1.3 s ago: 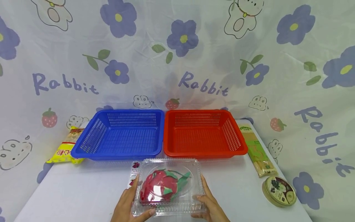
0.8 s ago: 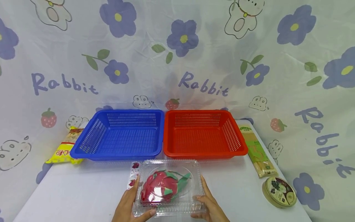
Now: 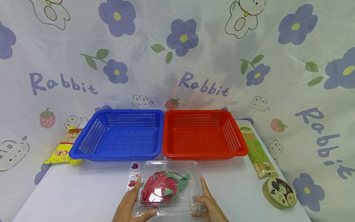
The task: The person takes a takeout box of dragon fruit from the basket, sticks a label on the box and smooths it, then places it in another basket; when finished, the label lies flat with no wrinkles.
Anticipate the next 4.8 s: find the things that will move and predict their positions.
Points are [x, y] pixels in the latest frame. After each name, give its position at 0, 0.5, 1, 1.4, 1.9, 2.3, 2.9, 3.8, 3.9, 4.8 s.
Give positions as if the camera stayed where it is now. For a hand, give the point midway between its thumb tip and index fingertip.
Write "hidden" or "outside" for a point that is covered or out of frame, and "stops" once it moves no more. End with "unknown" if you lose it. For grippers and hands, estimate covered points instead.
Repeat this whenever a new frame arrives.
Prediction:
left hand: [144, 194] [144, 194] [144, 195] [144, 196] [144, 197] [143, 198] [133, 198] [124, 193] [125, 194] [127, 196]

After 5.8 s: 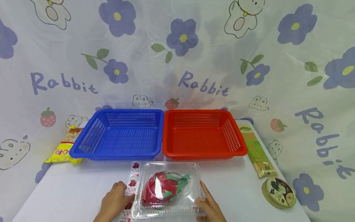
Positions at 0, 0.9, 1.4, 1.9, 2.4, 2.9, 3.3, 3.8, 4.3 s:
white backing strip of labels: [131, 190] [133, 191] [131, 196] [126, 193] [127, 190] [148, 191] [163, 195] [174, 194] [174, 195]
dragon fruit label sticker: [135, 169] [139, 172] [136, 185] [131, 171] [130, 167] [154, 159] [169, 162] [181, 168] [181, 173]
left hand: [125, 197] [129, 196] [128, 194] [125, 193] [126, 189] [146, 187] [159, 192] [167, 203] [169, 200]
right hand: [197, 194] [196, 194] [196, 194] [196, 194] [203, 185] [205, 172] [191, 167] [179, 171] [175, 179]

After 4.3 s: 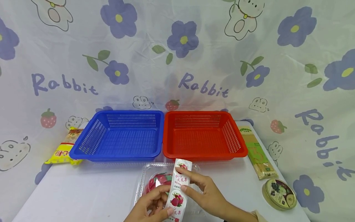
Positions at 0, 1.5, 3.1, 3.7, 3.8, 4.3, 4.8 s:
white backing strip of labels: [177, 195] [175, 200] [134, 205] [127, 199] stops
left hand: [170, 202] [168, 206] [132, 201] [121, 190] stops
right hand: [175, 180] [173, 189] [180, 181] [182, 180] [182, 181] [181, 183] [180, 185]

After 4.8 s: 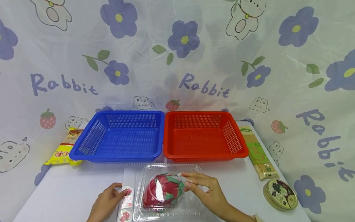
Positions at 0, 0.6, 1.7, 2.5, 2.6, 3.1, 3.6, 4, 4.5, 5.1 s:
dragon fruit label sticker: [184, 179] [181, 177] [176, 184] [177, 184] [177, 184] [177, 184] [175, 182] [176, 184] [177, 182] [177, 179]
left hand: [120, 190] [119, 187] [164, 192] [167, 197] [167, 198] [168, 196] [167, 193] [169, 194] stops
right hand: [181, 186] [180, 185] [174, 192] [172, 194] [172, 193] [173, 190] [178, 183] [177, 175] [175, 173] [175, 171]

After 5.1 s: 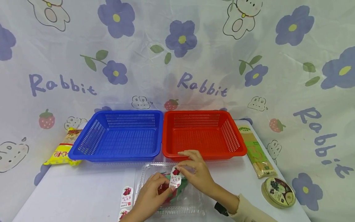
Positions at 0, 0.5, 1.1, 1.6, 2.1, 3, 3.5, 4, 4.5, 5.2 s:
left hand: [169, 192] [171, 194] [172, 196] [172, 196] [173, 196] [172, 194] [172, 195] [171, 198] [167, 195] [168, 180]
right hand: [173, 170] [173, 171] [172, 171] [171, 171] [171, 174] [170, 171] [170, 175] [171, 175] [170, 176] [170, 181]

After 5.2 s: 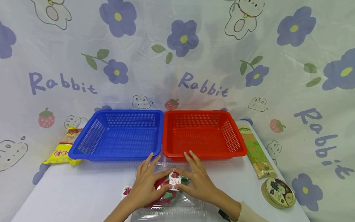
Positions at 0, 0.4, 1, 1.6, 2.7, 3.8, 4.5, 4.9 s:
left hand: [169, 180] [169, 181] [154, 175] [138, 177] [141, 183] [141, 187] [142, 192] [143, 195]
right hand: [171, 181] [172, 182] [177, 177] [189, 179] [192, 179] [193, 181] stops

